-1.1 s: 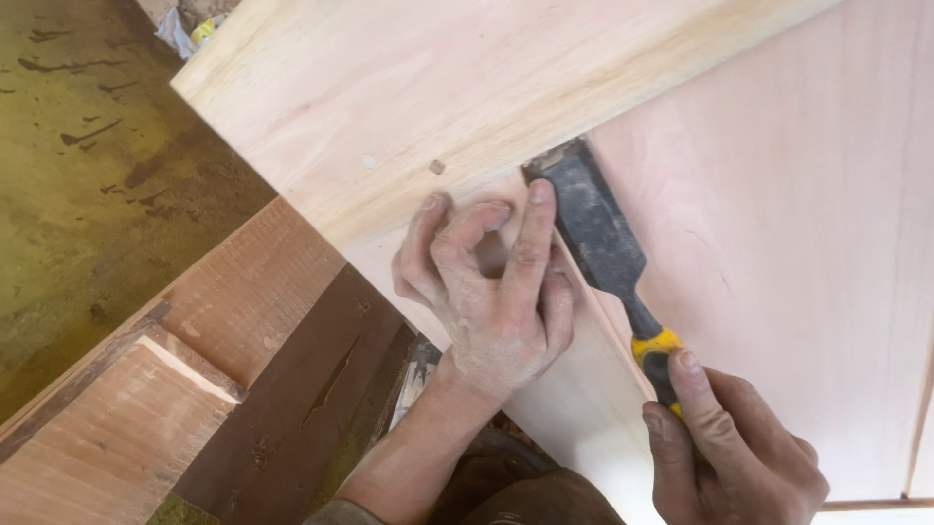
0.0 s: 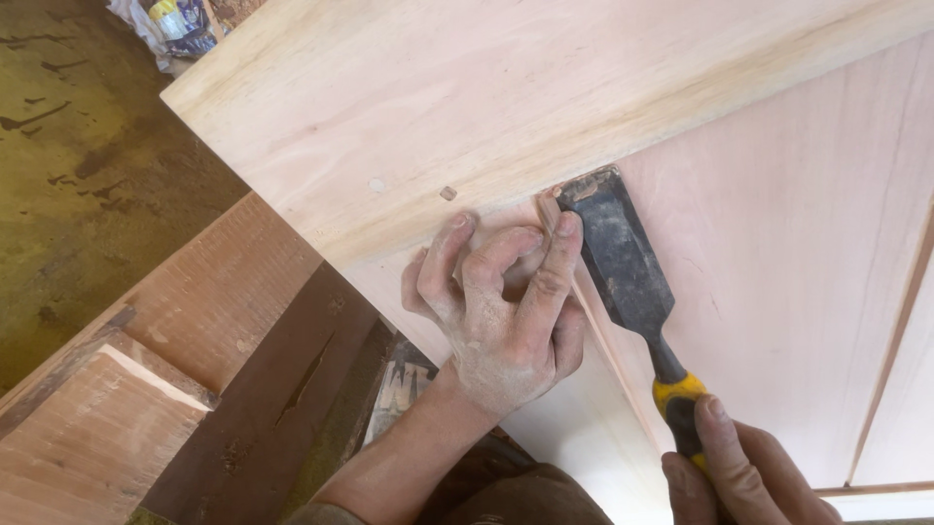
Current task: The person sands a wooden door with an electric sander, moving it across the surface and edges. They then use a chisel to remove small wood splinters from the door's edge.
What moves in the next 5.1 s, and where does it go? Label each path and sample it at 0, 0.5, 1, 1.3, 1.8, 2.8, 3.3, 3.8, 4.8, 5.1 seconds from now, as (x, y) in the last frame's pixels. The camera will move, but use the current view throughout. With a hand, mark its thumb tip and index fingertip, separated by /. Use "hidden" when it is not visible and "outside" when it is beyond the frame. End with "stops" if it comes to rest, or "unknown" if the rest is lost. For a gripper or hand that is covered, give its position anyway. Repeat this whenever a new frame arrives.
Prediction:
wide chisel with yellow and black handle: (652, 332) (664, 338) (654, 328) (659, 334) (650, 324) (751, 337) (630, 356) (637, 353) (643, 359) (635, 352)
left hand: (552, 288)/(574, 224) (560, 284)/(585, 220) (552, 279)/(579, 210) (559, 279)/(584, 212) (561, 280)/(579, 210) (510, 293)/(516, 251) (566, 308)/(569, 268) (567, 311)/(576, 279) (567, 314)/(581, 284) (569, 317)/(576, 276)
right hand: (672, 452)/(697, 389) (684, 458)/(719, 393) (673, 461)/(710, 389) (687, 476)/(720, 408) (679, 466)/(712, 396) (711, 432)/(715, 405) (650, 447)/(673, 405) (656, 443)/(681, 395) (653, 455)/(686, 405) (664, 466)/(688, 414)

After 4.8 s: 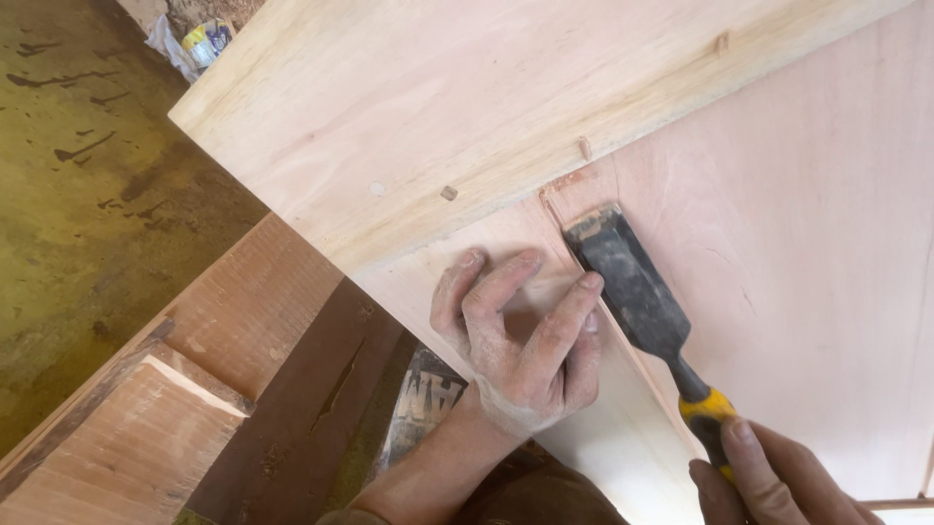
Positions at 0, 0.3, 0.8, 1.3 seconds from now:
wide chisel with yellow and black handle: (671, 354) (663, 347) (647, 336) (719, 319)
left hand: (583, 309)/(595, 276) (586, 312)/(589, 269) (585, 304)/(574, 254) (554, 313)/(535, 265)
right hand: (687, 457)/(719, 403) (700, 469)/(722, 412) (671, 446)/(697, 393) (727, 439)/(747, 362)

